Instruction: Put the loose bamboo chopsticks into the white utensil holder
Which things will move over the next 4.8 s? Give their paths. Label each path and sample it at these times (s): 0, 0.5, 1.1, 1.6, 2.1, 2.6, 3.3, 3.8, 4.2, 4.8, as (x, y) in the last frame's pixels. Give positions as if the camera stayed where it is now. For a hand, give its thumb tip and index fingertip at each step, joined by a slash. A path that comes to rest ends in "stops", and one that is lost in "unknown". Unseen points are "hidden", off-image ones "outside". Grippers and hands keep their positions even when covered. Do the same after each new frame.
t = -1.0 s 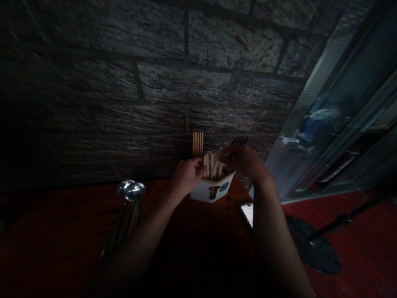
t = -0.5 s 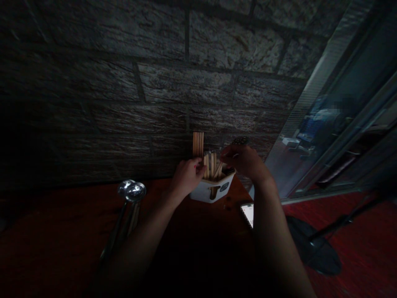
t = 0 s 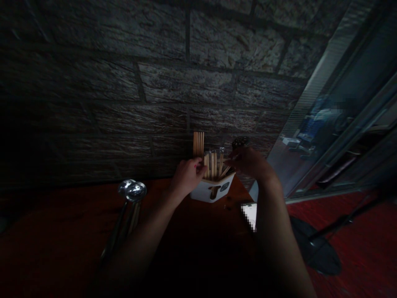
right hand: (226, 162)/(229, 161) (227, 159)/(229, 162) (215, 161)/(214, 161) (228, 148)/(227, 148) (229, 147)/(227, 148) (228, 155)/(226, 155) (223, 163)/(227, 168) (218, 167)/(217, 167) (210, 170)/(207, 165) (215, 169)/(214, 170)

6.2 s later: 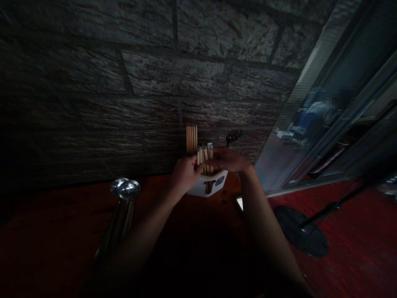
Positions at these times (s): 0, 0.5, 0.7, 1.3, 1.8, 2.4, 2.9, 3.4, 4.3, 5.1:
left hand: (202, 165)/(205, 162) (202, 164)/(205, 163) (202, 164)/(203, 163) (202, 164)/(204, 163) (204, 165)/(203, 160) (206, 159)/(206, 159) (206, 159)/(207, 156) (206, 160)/(206, 153) (205, 158)/(206, 165) (206, 159)/(206, 160)
right hand: (206, 163)/(203, 161) (208, 162)/(206, 161) (207, 162)/(206, 161) (207, 163)/(209, 163) (209, 163)/(211, 163) (209, 163)/(213, 164) (210, 162)/(215, 164) (211, 162)/(213, 162) (217, 158)/(219, 161) (216, 163)/(219, 164)

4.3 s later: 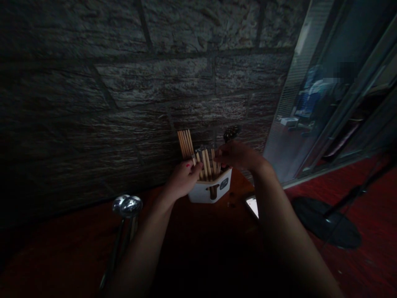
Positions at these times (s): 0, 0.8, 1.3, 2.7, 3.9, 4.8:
left hand: (202, 163)/(205, 170) (204, 164)/(204, 163) (204, 164)/(203, 163) (206, 163)/(205, 160) (205, 163)/(205, 163) (205, 164)/(205, 160)

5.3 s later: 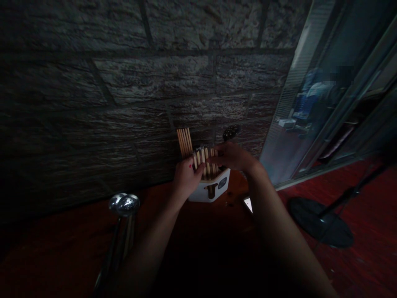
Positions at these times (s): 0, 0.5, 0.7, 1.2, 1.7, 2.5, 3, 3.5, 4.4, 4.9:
left hand: (204, 163)/(204, 160) (205, 163)/(204, 162) (205, 163)/(205, 159) (202, 160)/(202, 159) (199, 162)/(200, 172) (201, 162)/(200, 163) (202, 164)/(204, 158) (202, 163)/(201, 162) (202, 162)/(203, 161) (201, 169)/(204, 166)
right hand: (211, 160)/(214, 162) (210, 160)/(215, 162) (211, 161)/(215, 163) (214, 161)/(218, 164) (214, 158)/(217, 162) (203, 167)/(203, 164) (205, 166)/(205, 164) (205, 166)/(211, 169) (207, 164)/(211, 166) (208, 164)/(210, 165)

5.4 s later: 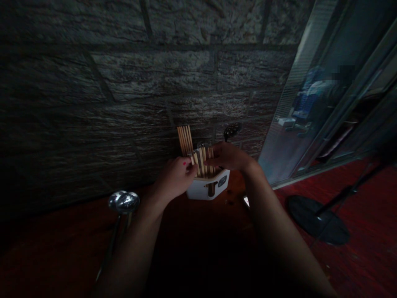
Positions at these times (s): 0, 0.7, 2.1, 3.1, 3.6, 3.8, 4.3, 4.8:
left hand: (198, 167)/(199, 174) (200, 167)/(202, 164) (198, 159)/(195, 154) (201, 164)/(198, 163) (201, 165)/(198, 161) unknown
right hand: (207, 164)/(212, 165) (208, 162)/(208, 162) (211, 162)/(215, 165) (213, 160)/(218, 164) (212, 160)/(219, 165) (212, 162)/(218, 165) (218, 164)/(217, 167) (216, 162)/(217, 165)

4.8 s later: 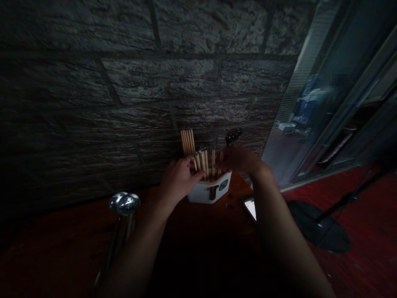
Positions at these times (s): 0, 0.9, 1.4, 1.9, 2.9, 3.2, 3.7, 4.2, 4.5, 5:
pair of brown bamboo chopsticks: hidden hidden hidden (105, 292) (139, 267) (150, 245) (146, 255) hidden hidden hidden
left hand: (204, 172)/(203, 164) (199, 169)/(192, 159) (180, 192)/(177, 184) (116, 250)/(111, 251) (149, 241)/(142, 243) (157, 227)/(153, 231) (158, 221)/(156, 226) (194, 175)/(191, 173) (200, 171)/(198, 172) (198, 167)/(199, 170)
right hand: (218, 166)/(219, 168) (224, 163)/(225, 161) (219, 145)/(222, 139) (177, 202)/(182, 202) (172, 222)/(176, 227) (171, 223)/(175, 228) (230, 142)/(236, 136) (211, 150)/(208, 138) (206, 153)/(200, 142) (204, 151)/(198, 146)

